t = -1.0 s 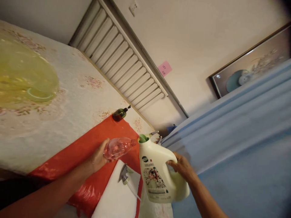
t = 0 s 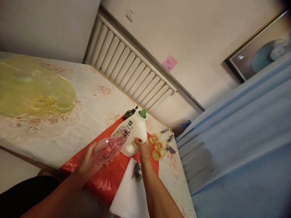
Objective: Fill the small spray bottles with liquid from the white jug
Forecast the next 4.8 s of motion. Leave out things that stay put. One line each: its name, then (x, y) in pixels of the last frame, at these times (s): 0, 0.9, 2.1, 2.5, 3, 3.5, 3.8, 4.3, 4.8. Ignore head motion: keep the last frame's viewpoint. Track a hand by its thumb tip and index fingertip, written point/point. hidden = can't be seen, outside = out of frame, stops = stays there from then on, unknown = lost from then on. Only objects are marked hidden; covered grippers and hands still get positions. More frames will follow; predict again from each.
clear pink spray bottle: (107, 150) (120, 194) (117, 173) (117, 169) (116, 168) (117, 166) (117, 166) (119, 166) (118, 168)
left hand: (101, 143)/(109, 143) (117, 184)/(124, 174) (109, 166)/(112, 167) (107, 168)/(109, 165) (107, 170)/(110, 165) (108, 170)/(110, 165) (107, 170)/(110, 164) (109, 171)/(112, 166) (107, 175)/(110, 162)
right hand: (137, 140)/(138, 137) (115, 213)/(128, 181) (120, 180)/(130, 163) (135, 200)/(137, 187) outside/(135, 210) outside outside outside (143, 189)/(145, 177)

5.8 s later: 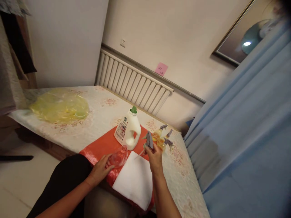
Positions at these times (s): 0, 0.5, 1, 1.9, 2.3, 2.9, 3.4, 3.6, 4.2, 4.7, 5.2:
grey trigger spray head with tube: (149, 141) (137, 133) (128, 141) (127, 143) stops
right hand: (146, 146)/(145, 143) (134, 138)/(134, 136) (125, 147)/(125, 143) (122, 149)/(125, 146) (123, 149)/(124, 147) (122, 150)/(125, 146) (122, 150)/(125, 147) (124, 151)/(124, 145) (124, 150)/(124, 148) (124, 150)/(123, 150) (124, 150)/(123, 150)

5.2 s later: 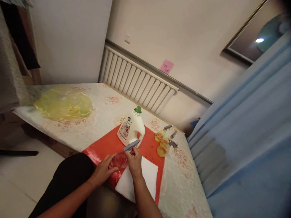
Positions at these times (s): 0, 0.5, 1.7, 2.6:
clear pink spray bottle: (120, 160) (120, 160) (124, 156) (125, 152)
grey trigger spray head with tube: (131, 145) (132, 145) (129, 144) (121, 135)
left hand: (117, 166)/(118, 155) (122, 165)/(119, 155) (127, 161)/(121, 149) (128, 156)/(121, 146)
right hand: (127, 151)/(127, 152) (128, 151)/(127, 152) (147, 170)/(143, 167) (148, 170)/(144, 168)

